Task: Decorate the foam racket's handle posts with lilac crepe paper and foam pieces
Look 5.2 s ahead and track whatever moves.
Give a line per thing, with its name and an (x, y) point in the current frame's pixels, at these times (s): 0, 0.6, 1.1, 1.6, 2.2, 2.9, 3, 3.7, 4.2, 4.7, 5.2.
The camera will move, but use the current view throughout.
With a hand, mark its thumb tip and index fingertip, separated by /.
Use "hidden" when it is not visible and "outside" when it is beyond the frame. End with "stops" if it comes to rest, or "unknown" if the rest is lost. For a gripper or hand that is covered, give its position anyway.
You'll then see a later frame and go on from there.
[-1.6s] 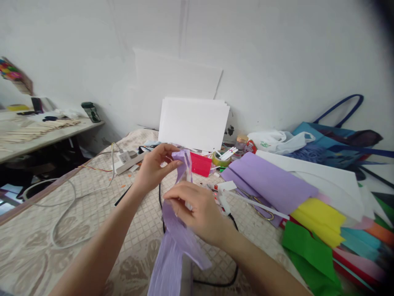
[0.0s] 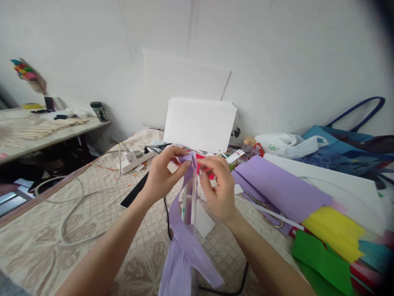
left hand: (188, 162)/(188, 158) (189, 163)/(188, 157) (191, 165)/(189, 156) (193, 169)/(190, 156) (195, 172)/(190, 156) (183, 168)/(191, 158) (183, 168)/(192, 158) (187, 168)/(191, 157) (186, 168)/(192, 157) (186, 164)/(190, 157) (185, 161)/(190, 158)
right hand: (205, 172)/(197, 163) (196, 167)/(194, 157) (200, 165)/(195, 167) (194, 167)/(194, 174) (211, 161)/(210, 178) (190, 162)/(195, 170) (191, 161)/(194, 170) (210, 160)/(213, 176) (197, 159)/(198, 159) (195, 161)/(198, 159) (202, 176)/(196, 175)

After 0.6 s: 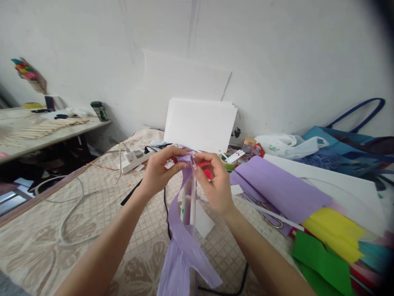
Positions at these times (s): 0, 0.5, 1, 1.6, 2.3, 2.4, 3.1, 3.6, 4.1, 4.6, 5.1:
white foam racket with lilac covering: (182, 240) (181, 241) (181, 242) (182, 242) (184, 243) (184, 243) (186, 234) stops
lilac crepe paper strip: (175, 224) (175, 224) (175, 225) (176, 226) (179, 227) (179, 227) (181, 227) (180, 228) (181, 228) (181, 227) (178, 206)
left hand: (189, 163)/(188, 157) (191, 166)/(189, 156) (194, 169)/(190, 156) (195, 172)/(191, 156) (183, 168)/(191, 158) (183, 168)/(192, 158) (187, 168)/(191, 157) (187, 168)/(193, 158) (187, 165)/(190, 158) (186, 161)/(191, 159) (183, 160)/(184, 159)
right hand: (196, 167)/(195, 157) (200, 166)/(195, 167) (194, 167)/(194, 175) (211, 161)/(211, 178) (191, 162)/(195, 170) (191, 161)/(194, 170) (210, 161)/(213, 176) (198, 159)/(199, 160) (196, 161)/(198, 159) (202, 177)/(196, 176) (187, 190)/(182, 195)

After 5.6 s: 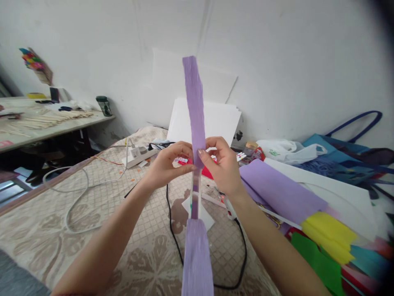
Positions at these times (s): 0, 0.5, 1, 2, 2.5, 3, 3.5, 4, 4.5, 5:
white foam racket with lilac covering: (195, 224) (195, 224) (195, 225) (207, 220) (207, 223) (206, 223) (205, 223) (202, 225) stops
lilac crepe paper strip: (196, 111) (204, 103) (202, 97) (202, 110) (206, 116) (207, 104) (220, 103) (221, 100) stops
white hot glue gun: (230, 207) (230, 207) (230, 207) (230, 207) (230, 207) (228, 199) (247, 194) (222, 197) stops
left hand: (198, 168)/(195, 162) (194, 156)/(191, 157) (195, 157)/(191, 156) (200, 160)/(197, 158) (202, 162)/(199, 161) (201, 159)/(198, 161) (203, 155)/(201, 157) stops
right hand: (201, 151)/(202, 150) (221, 167)/(218, 170) (211, 229)/(211, 219) (215, 258)/(217, 268) (232, 243)/(240, 256) (222, 201)/(227, 209) (238, 204)/(236, 200) (222, 204)/(220, 200) (222, 202)/(223, 201) (221, 201)/(223, 202)

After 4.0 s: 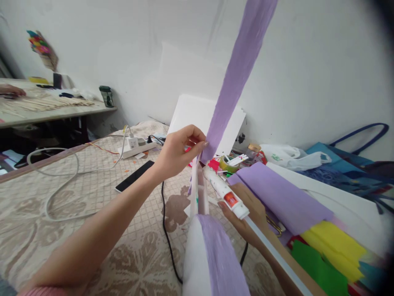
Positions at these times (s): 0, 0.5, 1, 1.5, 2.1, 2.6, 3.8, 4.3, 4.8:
white hot glue gun: (225, 192) (228, 190) (226, 190) (228, 191) (227, 190) (232, 184) (246, 183) (241, 185) (240, 186)
right hand: (223, 201)/(221, 196) (223, 198)/(224, 198) (222, 198)/(224, 199) (221, 198)/(226, 201) (223, 199)/(223, 195) (228, 195)/(231, 197) (239, 196)/(239, 199) (237, 196)/(245, 203) (236, 196)/(240, 200)

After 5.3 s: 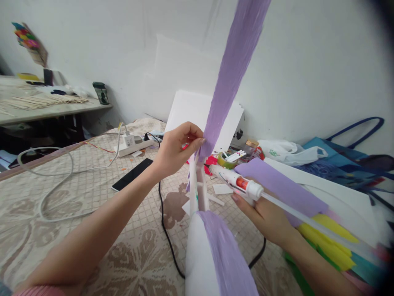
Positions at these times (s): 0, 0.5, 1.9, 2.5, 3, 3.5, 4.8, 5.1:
lilac crepe paper strip: (230, 76) (231, 77) (230, 79) (231, 79) (232, 78) (233, 72) (244, 75) (242, 75)
white hot glue gun: (236, 182) (241, 183) (237, 187) (234, 187) (236, 189) (234, 182) (225, 172) (227, 172)
right hand: (234, 194)/(237, 200) (234, 193)/(238, 199) (232, 199)/(235, 205) (231, 199)/(228, 198) (232, 201)/(229, 198) (234, 192)/(236, 199) (231, 183)/(234, 185) (235, 184)/(235, 185)

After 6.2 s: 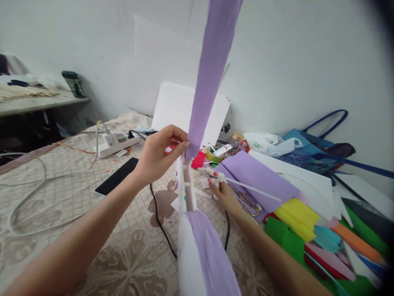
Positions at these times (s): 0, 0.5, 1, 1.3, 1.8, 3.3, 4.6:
lilac crepe paper strip: (209, 74) (209, 75) (262, 96) (196, 212) (195, 213) (191, 204) (187, 202)
left hand: (189, 144)/(187, 143) (188, 142)/(187, 143) (190, 145)/(188, 143) (190, 147)/(188, 144) (191, 147)/(187, 140) (179, 165)/(185, 157) (179, 167)/(181, 159)
right hand: (211, 183)/(209, 182) (210, 190)/(211, 184) (221, 190)/(220, 185) (203, 174)/(199, 167) (197, 180)/(186, 176) (197, 184)/(183, 178) (198, 186)/(185, 179)

